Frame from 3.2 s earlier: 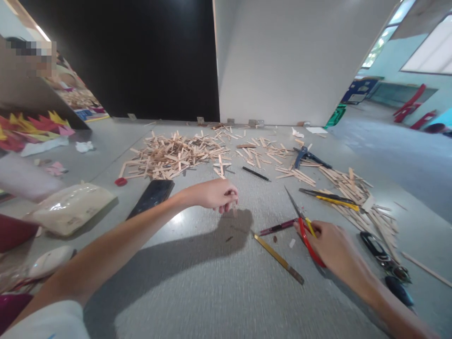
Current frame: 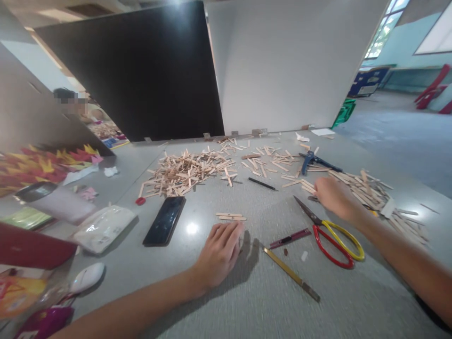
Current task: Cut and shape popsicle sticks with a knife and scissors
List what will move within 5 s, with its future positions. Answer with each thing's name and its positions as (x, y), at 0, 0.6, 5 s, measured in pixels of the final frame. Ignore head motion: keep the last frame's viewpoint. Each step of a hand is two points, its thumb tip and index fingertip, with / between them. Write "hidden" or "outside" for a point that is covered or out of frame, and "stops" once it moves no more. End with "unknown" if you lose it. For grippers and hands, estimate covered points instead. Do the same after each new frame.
left hand: (235, 237)/(249, 227) (238, 238)/(239, 248) (224, 233)/(239, 218)

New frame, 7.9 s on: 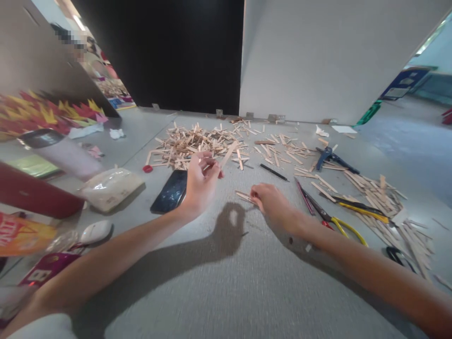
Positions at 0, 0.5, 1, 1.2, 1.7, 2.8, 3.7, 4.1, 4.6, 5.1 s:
notched popsicle stick: (246, 199) (220, 230) (222, 227) (227, 228) (212, 262) (244, 224) (236, 208) (268, 175) stops
plain popsicle stick: (227, 155) (275, 156) (272, 135) (255, 141) (233, 132) (239, 135) (242, 140) (287, 228) (279, 260) (265, 236)
left hand: (222, 162)/(211, 159) (266, 161)/(260, 154) (262, 146)/(255, 141) (247, 149)/(237, 145) (227, 141)/(216, 139) (228, 147)/(222, 143) (230, 152)/(223, 145) (269, 223)/(280, 227) (268, 274)/(271, 263) (259, 262)/(266, 249)
right hand: (249, 203)/(249, 202) (220, 225)/(211, 221) (226, 220)/(218, 213) (246, 209)/(242, 212) (231, 254)/(227, 258) (256, 227)/(254, 233) (243, 216)/(244, 215) (267, 187)/(266, 181) (294, 212)/(290, 218) (274, 184)/(276, 176)

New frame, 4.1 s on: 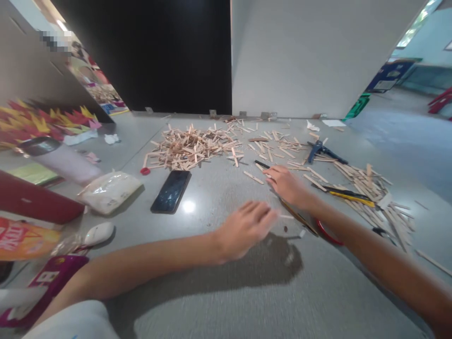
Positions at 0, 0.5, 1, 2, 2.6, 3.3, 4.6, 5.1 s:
plain popsicle stick: (281, 217) (277, 247) (263, 227) (257, 226) (257, 226) (257, 227) (259, 225) (258, 230)
black pen: (265, 166) (265, 166) (269, 166) (285, 204) (280, 205) (279, 205) (278, 193) (279, 200)
left hand: (263, 213)/(274, 215) (265, 260)/(268, 251) (257, 250)/(263, 238) (257, 252)/(261, 238) (259, 256)/(265, 242) (261, 254)/(265, 242) (261, 253)/(266, 241) (266, 268)/(270, 254)
right hand: (262, 182)/(261, 176) (288, 203)/(285, 209) (268, 178)/(270, 171) (254, 217)/(271, 231) (255, 219)/(272, 233) (257, 219)/(273, 231) (263, 208)/(277, 224) (257, 218)/(272, 225)

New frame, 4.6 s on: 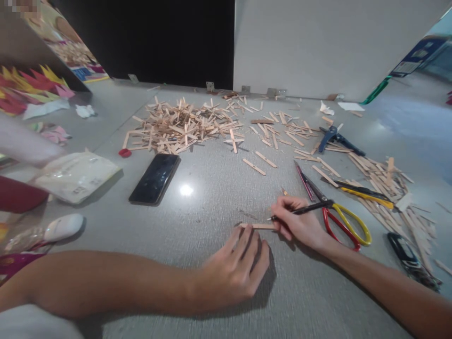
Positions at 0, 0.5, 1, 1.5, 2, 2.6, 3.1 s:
black pen: (305, 209) (306, 220) (298, 225) stops
left hand: (259, 259)/(265, 244) (263, 280)/(268, 260) (258, 262)/(266, 249) stops
right hand: (264, 206)/(279, 225) (256, 218)/(273, 226) (253, 222)/(273, 237) (252, 222)/(274, 237) (253, 222)/(275, 238) stops

